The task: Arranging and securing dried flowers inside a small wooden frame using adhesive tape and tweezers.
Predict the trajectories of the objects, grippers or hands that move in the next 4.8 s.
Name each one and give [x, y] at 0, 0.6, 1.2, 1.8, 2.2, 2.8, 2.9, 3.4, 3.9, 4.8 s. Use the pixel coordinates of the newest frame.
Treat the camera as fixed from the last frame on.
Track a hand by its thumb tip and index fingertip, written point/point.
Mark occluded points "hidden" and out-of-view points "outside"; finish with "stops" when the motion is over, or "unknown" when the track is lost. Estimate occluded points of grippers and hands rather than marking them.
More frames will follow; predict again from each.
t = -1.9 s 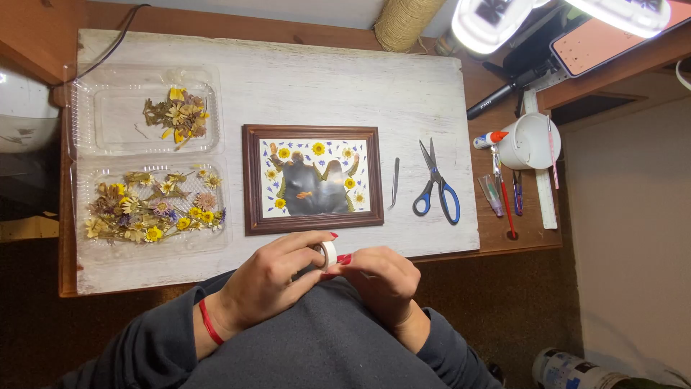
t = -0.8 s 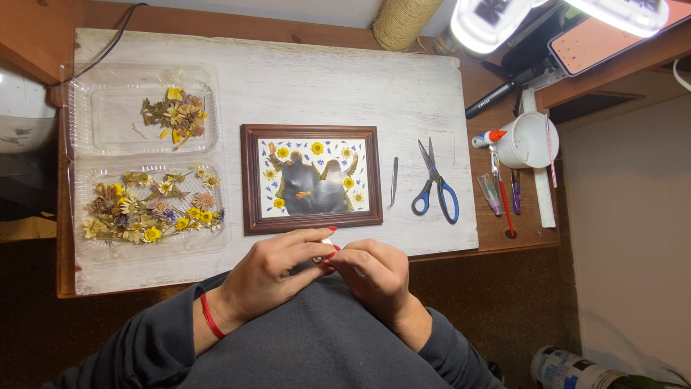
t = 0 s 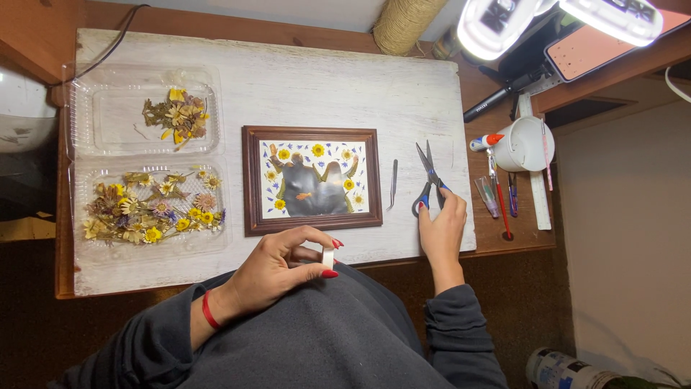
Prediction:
small white tape roll: [327, 257] [326, 252] [323, 252] [326, 260] [328, 263] [329, 261] [328, 261] [298, 193] [266, 96] [260, 106]
blue and black scissors: [434, 179] [449, 190] [391, 256] [385, 255] [380, 258] [379, 259] [377, 259] [404, 217] [442, 188] [444, 196]
left hand: [327, 272]/[334, 252] [325, 264]/[334, 246] [322, 260]/[332, 242] [325, 267]/[335, 250] [328, 271]/[338, 253] [330, 272]/[339, 254] [330, 272]/[338, 253] [300, 207]/[303, 180] [273, 105]/[272, 84] [337, 202]/[354, 177]
right hand: [423, 207]/[444, 189] [443, 224]/[451, 189] [429, 282]/[405, 244] [422, 280]/[398, 245] [416, 281]/[393, 247] [415, 284]/[395, 250] [414, 282]/[394, 252] [404, 244]/[400, 212] [441, 212]/[450, 197] [369, 186]/[372, 167]

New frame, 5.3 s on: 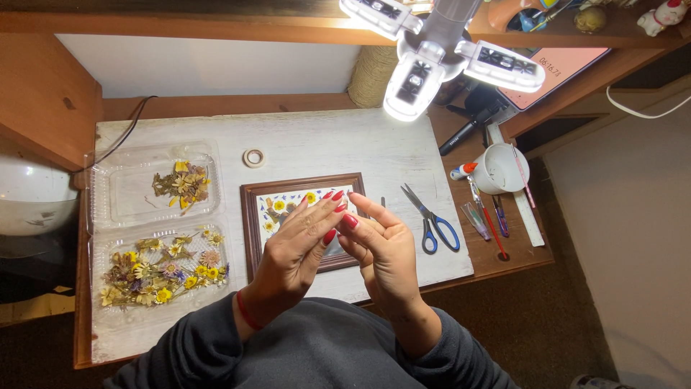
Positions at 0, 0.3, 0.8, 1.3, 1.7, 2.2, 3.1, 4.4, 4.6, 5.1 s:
tiny piece of adhesive tape: [342, 203] [343, 201] [344, 201] [347, 224] [339, 229] [338, 234] [335, 238] hidden hidden hidden
left hand: [330, 236]/[342, 210] [329, 234]/[342, 209] [329, 232]/[343, 210] [296, 195]/[344, 223] [290, 193]/[341, 230] [284, 195]/[335, 234] [284, 193]/[334, 241] [283, 233]/[310, 238] [279, 238]/[304, 240] [287, 248]/[310, 241]
right hand: [356, 220]/[352, 195] [355, 219]/[355, 193] [358, 217]/[355, 194] [355, 233]/[380, 211] [348, 241]/[366, 211] [347, 243]/[360, 214] [345, 248]/[351, 219] [404, 209]/[417, 205] [408, 211]/[412, 205] [380, 224]/[390, 229]

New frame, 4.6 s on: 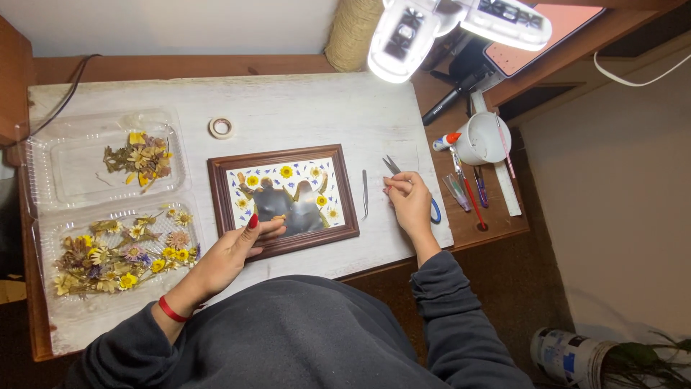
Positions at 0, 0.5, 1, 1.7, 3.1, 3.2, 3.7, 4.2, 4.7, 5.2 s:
curved metal tweezers: [365, 192] [362, 190] [365, 181] [328, 191] [368, 143] [371, 145] [320, 188] [303, 199] stops
small dried green leaf: [325, 220] [325, 220] [325, 220] [325, 220] [355, 168] stops
left hand: [253, 220]/[282, 220] [262, 230]/[288, 220] [299, 266]/[302, 224] [312, 267]/[316, 223] [306, 256]/[312, 220] [294, 241]/[311, 216] [236, 202]/[303, 191] [241, 209]/[306, 193] [252, 216]/[304, 194] [251, 216]/[305, 195]
right hand: [390, 187]/[394, 180] [362, 200]/[372, 206] [375, 195]/[378, 195] [335, 201]/[337, 198] [370, 153]/[372, 152] [374, 153]/[378, 150] [339, 183]/[337, 179] [333, 189]/[332, 183] stops

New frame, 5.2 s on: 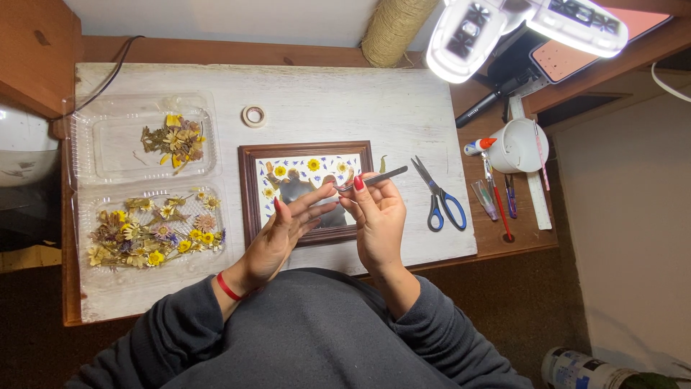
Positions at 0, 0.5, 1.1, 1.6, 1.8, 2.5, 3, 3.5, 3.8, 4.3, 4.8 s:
curved metal tweezers: [375, 179] [376, 180] [382, 177] [369, 192] stops
tiny piece of adhesive tape: [335, 187] [338, 189] [354, 196] hidden hidden hidden hidden hidden hidden hidden hidden
left hand: [278, 202]/[330, 187] [287, 210]/[332, 188] [322, 232]/[324, 208] [337, 256]/[335, 224] [337, 256]/[335, 223] [336, 255]/[336, 222] [338, 256]/[337, 222] [339, 257]/[340, 220] [340, 256]/[337, 220] [338, 258]/[336, 222] [332, 255]/[334, 216]
right hand: [360, 183]/[359, 178] [359, 184]/[364, 178] [368, 185]/[374, 177] [360, 205]/[362, 194] stops

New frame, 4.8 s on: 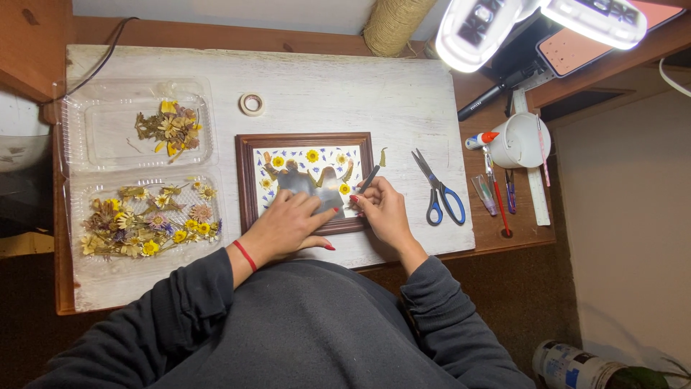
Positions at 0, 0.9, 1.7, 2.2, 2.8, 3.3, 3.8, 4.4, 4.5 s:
curved metal tweezers: [366, 185] [364, 185] [363, 186] [363, 186] [367, 185] [362, 188] [362, 188] [417, 153] [415, 150]
right hand: [356, 198]/[358, 188] [355, 198]/[358, 187] [354, 199]/[357, 187] [354, 199]/[356, 188] [358, 196]/[359, 187] [352, 202]/[354, 194] [352, 201]/[355, 192] [409, 160]/[412, 156] [406, 157]/[408, 151]

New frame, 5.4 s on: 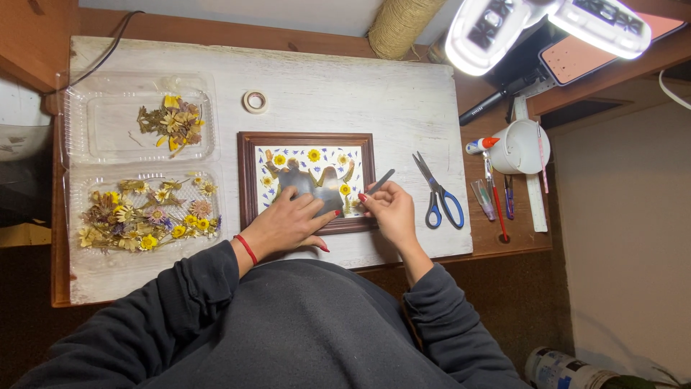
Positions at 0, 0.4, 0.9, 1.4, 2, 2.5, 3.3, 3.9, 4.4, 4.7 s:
curved metal tweezers: [375, 189] [372, 189] [370, 190] [370, 189] [370, 190] [357, 212] [369, 183] stops
right hand: [364, 197]/[366, 188] [359, 200]/[362, 194] [358, 200]/[361, 194] [357, 200]/[360, 195] [357, 201]/[361, 193] [359, 216]/[358, 211] [363, 185]/[362, 185] stops

